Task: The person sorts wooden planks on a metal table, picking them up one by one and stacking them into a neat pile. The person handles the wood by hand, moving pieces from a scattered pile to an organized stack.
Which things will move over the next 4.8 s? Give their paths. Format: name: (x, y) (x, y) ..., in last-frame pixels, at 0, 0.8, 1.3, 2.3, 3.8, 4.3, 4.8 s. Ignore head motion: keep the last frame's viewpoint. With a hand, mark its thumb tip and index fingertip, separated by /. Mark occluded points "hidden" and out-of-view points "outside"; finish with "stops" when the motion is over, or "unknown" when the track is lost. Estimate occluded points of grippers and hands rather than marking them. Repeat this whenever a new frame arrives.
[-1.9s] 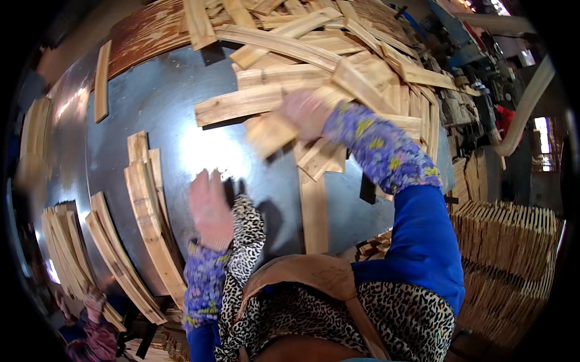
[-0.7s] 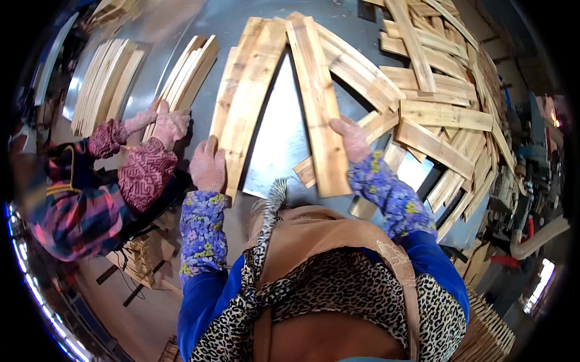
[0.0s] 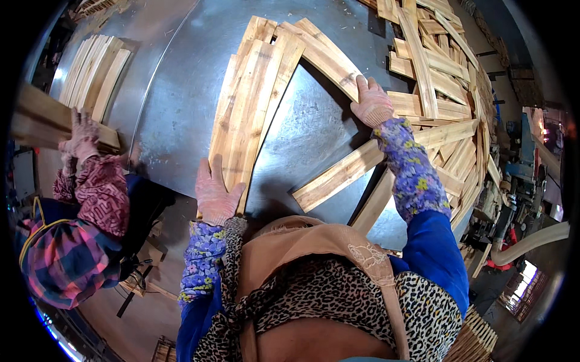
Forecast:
bundle of pale wooden planks: (231, 118) (249, 100) (288, 109) (229, 128) (131, 74) stops
pale wooden plank: (246, 118) (259, 100) hidden hidden hidden hidden hidden
light wooden plank: (340, 71) (304, 135) (309, 122) hidden hidden hidden hidden
tan wooden plank: hidden (433, 166) (357, 96) (242, 137) hidden hidden hidden
long pale wooden plank: hidden hidden hidden hidden (329, 122) (320, 112) (360, 124)
light wooden plank: hidden hidden hidden hidden hidden (417, 66) (350, 121)
left hand: (237, 185)/(212, 155) (229, 176)/(219, 148) (274, 193)/(253, 161) (204, 152)/(194, 140) (318, 170)/(309, 161) (306, 158)/(301, 151) (337, 156)/(338, 153)
right hand: (356, 104)/(360, 80) (296, 151)/(295, 145) (364, 123)/(367, 114) (231, 177)/(243, 144) (346, 105)/(339, 103) (401, 119)/(405, 113) (389, 84)/(385, 86)

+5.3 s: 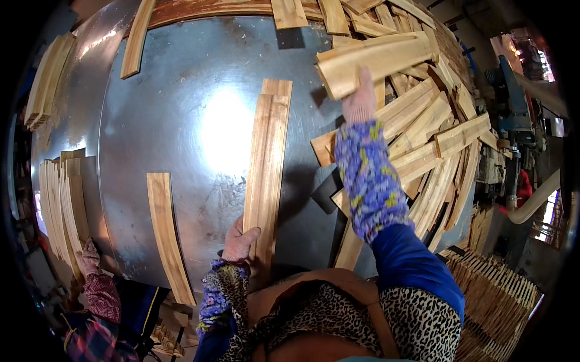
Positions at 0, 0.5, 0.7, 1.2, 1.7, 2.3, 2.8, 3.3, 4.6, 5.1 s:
brown-streaked wooden plank: (166, 237) (166, 237) (166, 237) (166, 237) (166, 237) (166, 237) (178, 240) (165, 232) (160, 211) (147, 243)
long pale wooden plank: (275, 163) (259, 175) (266, 188) (260, 211) (265, 209) (223, 220) (221, 237) stops
light wooden plank: (260, 176) (251, 185) (257, 201) (254, 221) (259, 217) (217, 222) (214, 240) stops
pair of wide wooden planks: (376, 62) (361, 101) (315, 157) (279, 205) (275, 204) (249, 224) (229, 238) stops
smooth tan wooden plank: hidden hidden hidden hidden hidden (239, 160) (161, 206) (195, 235) hidden hidden
wide golden wooden plank: hidden hidden hidden hidden hidden hidden hidden hidden (399, 114) (359, 151)
left hand: (259, 230)/(261, 215) (239, 210)/(261, 213) (246, 216)/(274, 217) (249, 236)/(291, 234) (256, 242)/(274, 235) (242, 266)/(218, 248) (196, 278)/(173, 274) (158, 279)/(160, 276) (179, 271)/(152, 260) (332, 212)/(333, 207)
right hand: (359, 72)/(364, 69) (350, 122)/(353, 114) (322, 207)/(331, 182) (352, 184)/(378, 156) (277, 203)/(272, 190) (279, 201)/(277, 182) (199, 185)/(191, 167) (188, 206)/(183, 195) (375, 169)/(396, 148) (366, 207)/(374, 181)

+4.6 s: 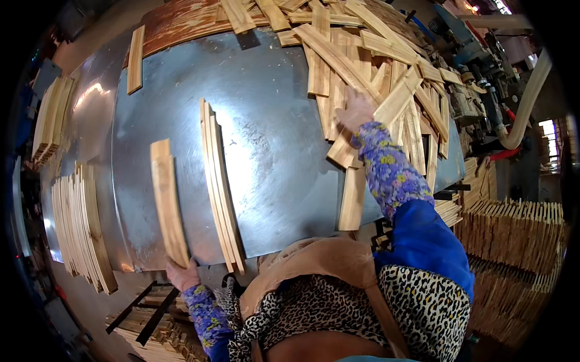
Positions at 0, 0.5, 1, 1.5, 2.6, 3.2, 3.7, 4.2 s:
brown-streaked wooden plank: (168, 204) (156, 224) stops
wide golden wooden plank: (337, 63) (311, 92) (263, 144) (179, 199) (439, 228) (441, 236) hidden hidden
pale knotty wooden plank: hidden (389, 132) (387, 118) (228, 174) hidden hidden (223, 190) (223, 190)
left hand: (192, 261)/(164, 253) (308, 149)/(311, 150) (292, 176)/(285, 160) (211, 213)/(206, 189) (371, 199)/(367, 190) (365, 200)/(359, 189) (374, 199)/(364, 189) (327, 155)/(309, 155)
right hand: (336, 111)/(348, 91) (336, 137)/(338, 120) (366, 165)/(388, 149) (238, 196)/(234, 187) (422, 233)/(419, 238) (413, 200)/(412, 207) (397, 209)/(392, 210) (355, 152)/(355, 159)

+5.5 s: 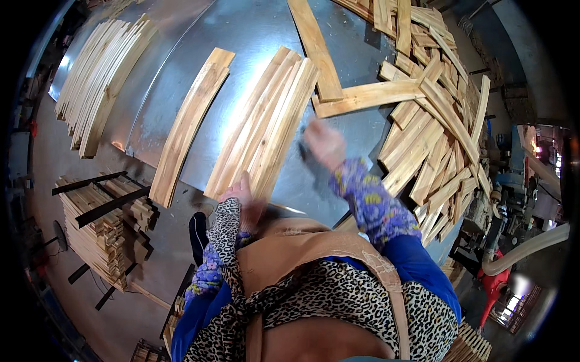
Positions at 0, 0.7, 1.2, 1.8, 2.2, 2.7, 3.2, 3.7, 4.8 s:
long pale wooden plank: (249, 122) (258, 141) (258, 141) (263, 114) (258, 114) (240, 123) stops
bunch of light wooden planks: (283, 131) (283, 115) (283, 115) (295, 130) (276, 139) (281, 118) (281, 118) (281, 118) hidden
golden wooden plank: (313, 45) (294, 66) (192, 103) (188, 119) (188, 119) (188, 119) (188, 119) hidden hidden
grainy wooden plank: (370, 97) (370, 97) (363, 108) (321, 157) (286, 158) (286, 158) (286, 158) (286, 158) hidden
reddish tan wooden plank: hidden hidden hidden (347, 69) (347, 69) (360, 96) (258, 115) (187, 116) hidden
long light wooden plank: hidden hidden hidden hidden hidden (392, 94) (384, 92) (374, 113) (395, 264)
left hand: (263, 201)/(242, 177) (262, 115)/(271, 85) (198, 140)/(171, 115) (256, 150)/(232, 137) (272, 187)/(243, 147) (274, 186)/(252, 150) (210, 151)/(206, 107) (292, 171)/(293, 153) (380, 182)/(372, 160)
right hand: (308, 132)/(313, 119) (360, 103)/(354, 99) (375, 98)/(387, 104) (326, 145)/(340, 140) (332, 110)/(323, 113) (353, 95)/(359, 87) (359, 95)/(363, 77) (385, 126)/(385, 125) (402, 268)/(401, 266)

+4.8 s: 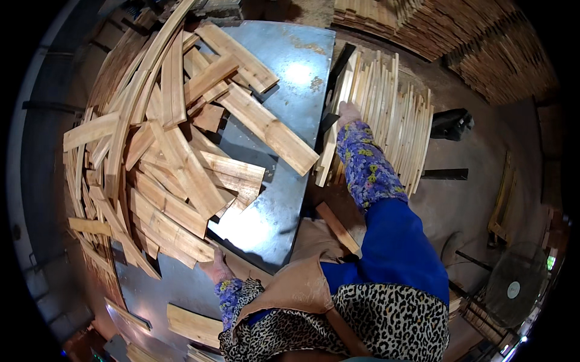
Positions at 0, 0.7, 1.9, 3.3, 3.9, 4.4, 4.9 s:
yellowish wooden plank: hidden (218, 285) (207, 327) (216, 336) hidden hidden hidden
reddish wooden plank: hidden (163, 291) (203, 322) (212, 332) hidden hidden hidden
broad pale wooden plank: hidden hidden (157, 273) (204, 337) (192, 348) (192, 348) hidden
dark-grained wooden plank: hidden hidden hidden (127, 276) (123, 265) (155, 339) (190, 356)
pale wooden plank: hidden hidden hidden (113, 249) (115, 200) (198, 302) (220, 326)
left hand: (215, 247)/(203, 250) (251, 301)/(250, 303) (261, 330)/(253, 334) (246, 338)/(237, 345) (159, 265)/(162, 262) (188, 334)/(190, 318) (219, 347)/(212, 344)
right hand: (343, 107)/(341, 106) (190, 271)/(167, 267) (253, 326)/(238, 314) (272, 329)/(270, 316) (132, 195)/(116, 191) (186, 297)/(191, 287) (191, 338)/(189, 331)

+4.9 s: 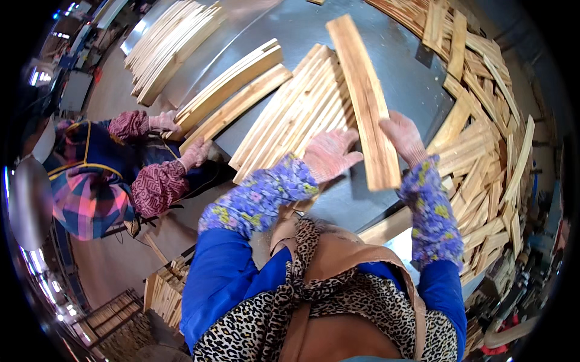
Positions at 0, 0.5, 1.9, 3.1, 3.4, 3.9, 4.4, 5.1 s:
dark-grained wooden plank: (364, 101) (273, 115) (246, 87) hidden hidden hidden hidden hidden
wooden plank with dark bands: hidden hidden (398, 147) (368, 135) (355, 140) (355, 140) (355, 140) hidden
knotty tan wooden plank: hidden hidden (428, 151) (378, 139) (366, 144) (366, 144) (366, 144) hidden
broad tan wooden plank: (385, 226) (385, 226) (385, 226) (385, 226) (385, 226) (402, 191) (374, 143) (374, 143)
left hand: (360, 160)/(351, 136) (283, 119)/(270, 118) (398, 160)/(394, 156) (344, 192)/(346, 182) (346, 214)/(349, 196) (344, 211)/(347, 198) (349, 201)/(356, 191) (408, 157)/(404, 153)
right hand: (381, 124)/(379, 119) (399, 127)/(404, 106) (415, 170)/(412, 165) (357, 171)/(366, 167) (365, 176)/(371, 168) (404, 203)/(408, 188) (392, 157)/(402, 148) (440, 145)/(451, 132)

